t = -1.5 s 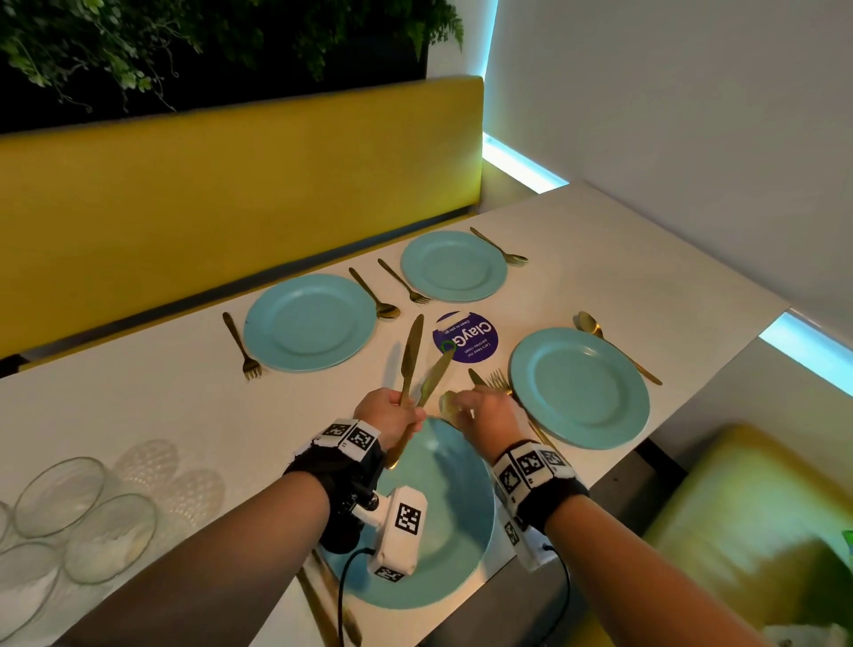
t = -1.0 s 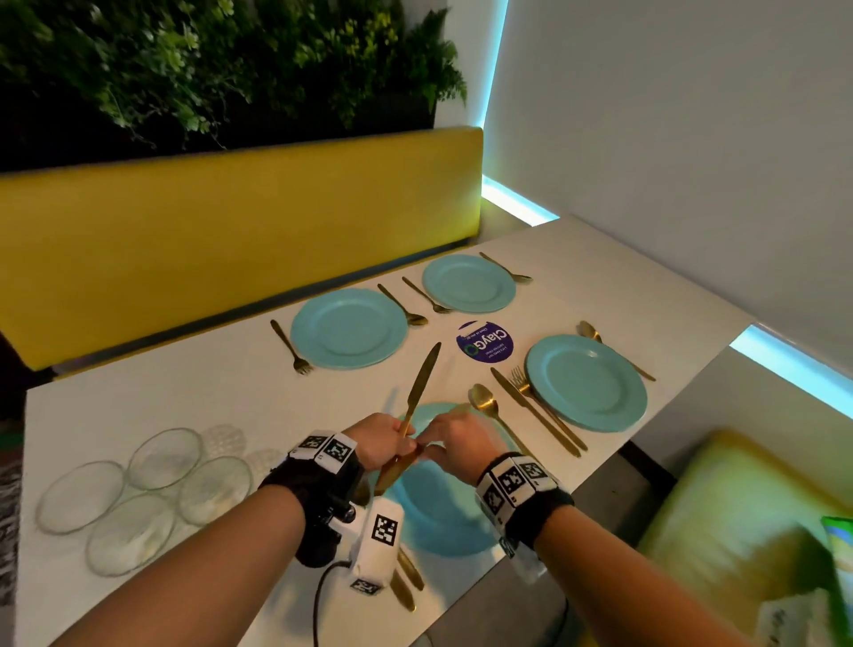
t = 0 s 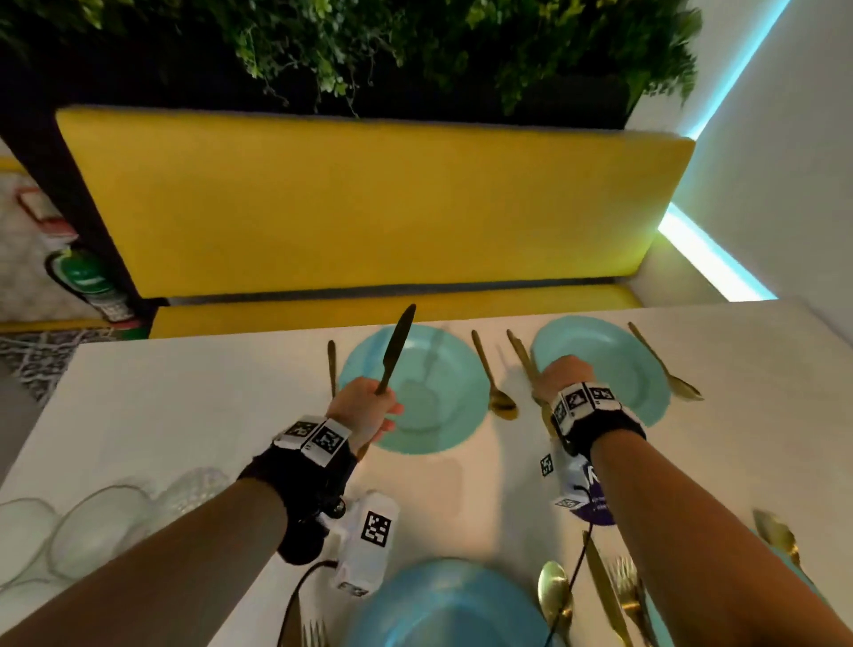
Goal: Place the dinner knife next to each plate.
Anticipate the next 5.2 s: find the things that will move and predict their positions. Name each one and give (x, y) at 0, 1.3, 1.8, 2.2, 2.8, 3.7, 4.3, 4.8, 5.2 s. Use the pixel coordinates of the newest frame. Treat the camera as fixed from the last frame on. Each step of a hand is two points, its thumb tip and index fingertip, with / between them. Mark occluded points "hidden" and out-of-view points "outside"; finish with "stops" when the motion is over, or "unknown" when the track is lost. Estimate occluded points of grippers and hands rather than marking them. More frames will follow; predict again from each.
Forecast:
gold dinner knife: (532, 375) (507, 349) (501, 338) (516, 381) stops
gold dinner knife: (389, 367) (375, 371) (379, 380) (408, 425) (222, 610) (306, 406) (314, 376) (323, 361) (314, 361)
left hand: (392, 387)/(399, 392) (380, 384)/(382, 388) (380, 398)/(383, 398) (357, 474)/(359, 483) (201, 624)/(232, 538) (178, 370)/(197, 363) (198, 366)/(214, 362) (193, 370)/(206, 364) (182, 373)/(196, 367)
right hand: (540, 380)/(549, 384) (516, 359)/(524, 366) (501, 344)/(509, 344) (381, 470)/(367, 448) (203, 627)/(216, 596) (299, 402)/(320, 406) (318, 382)/(333, 384) (331, 368)/(341, 374) (311, 371)/(331, 376)

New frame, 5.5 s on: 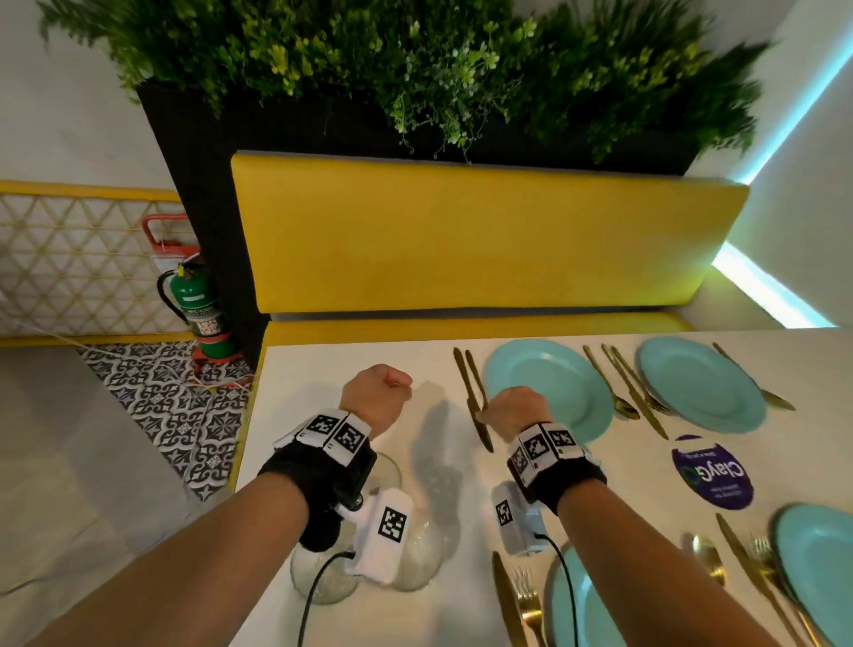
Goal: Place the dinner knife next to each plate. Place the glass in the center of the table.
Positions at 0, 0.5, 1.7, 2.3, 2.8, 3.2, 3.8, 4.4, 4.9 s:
clear textured drinking glass: (420, 552) (420, 552) (424, 563) (697, 556) (850, 485) outside (840, 456) stops
clear textured drinking glass: (324, 572) (324, 572) (336, 583) (550, 526) (691, 428) (693, 406) (694, 414) (719, 433) (752, 464)
left hand: (406, 389)/(414, 383) (291, 542)/(281, 497) (363, 623)/(315, 553) (569, 579)/(519, 493) (709, 465)/(652, 417) (712, 439)/(655, 397) (718, 450)/(666, 410) (754, 471)/(694, 427) (771, 500)/(714, 445)
right hand: (480, 399)/(499, 406) (445, 610)/(470, 568) (393, 604)/(449, 550) (653, 588)/(714, 561) (818, 490)/outside (820, 465)/outside (804, 456)/outside (825, 476)/outside (837, 497)/outside

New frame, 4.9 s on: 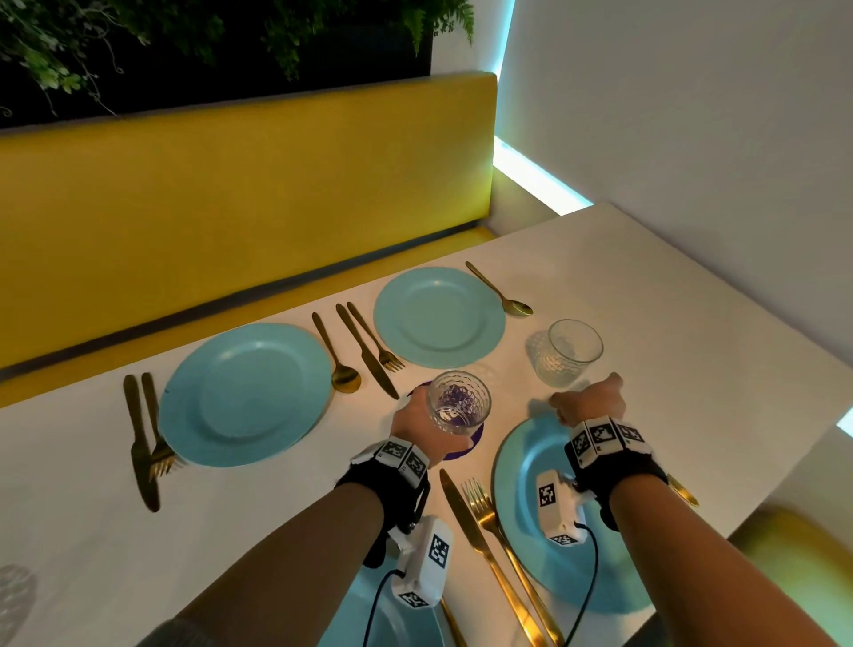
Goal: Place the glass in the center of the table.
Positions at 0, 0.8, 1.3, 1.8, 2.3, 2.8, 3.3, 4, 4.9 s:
clear textured drinking glass: outside outside outside outside outside outside (100, 566) (363, 453) (366, 445)
clear textured drinking glass: outside outside outside outside outside outside outside (164, 505) (200, 512)
left hand: (474, 438)/(432, 389) (449, 448)/(399, 400) (230, 638)/(240, 600) outside outside outside outside (181, 555)/(141, 482) (214, 562)/(178, 494)
right hand: (553, 399)/(601, 386) (547, 436)/(595, 404) (353, 587)/(375, 559) outside outside outside (94, 605)/(186, 531) (342, 486)/(397, 452) (356, 492)/(415, 436)

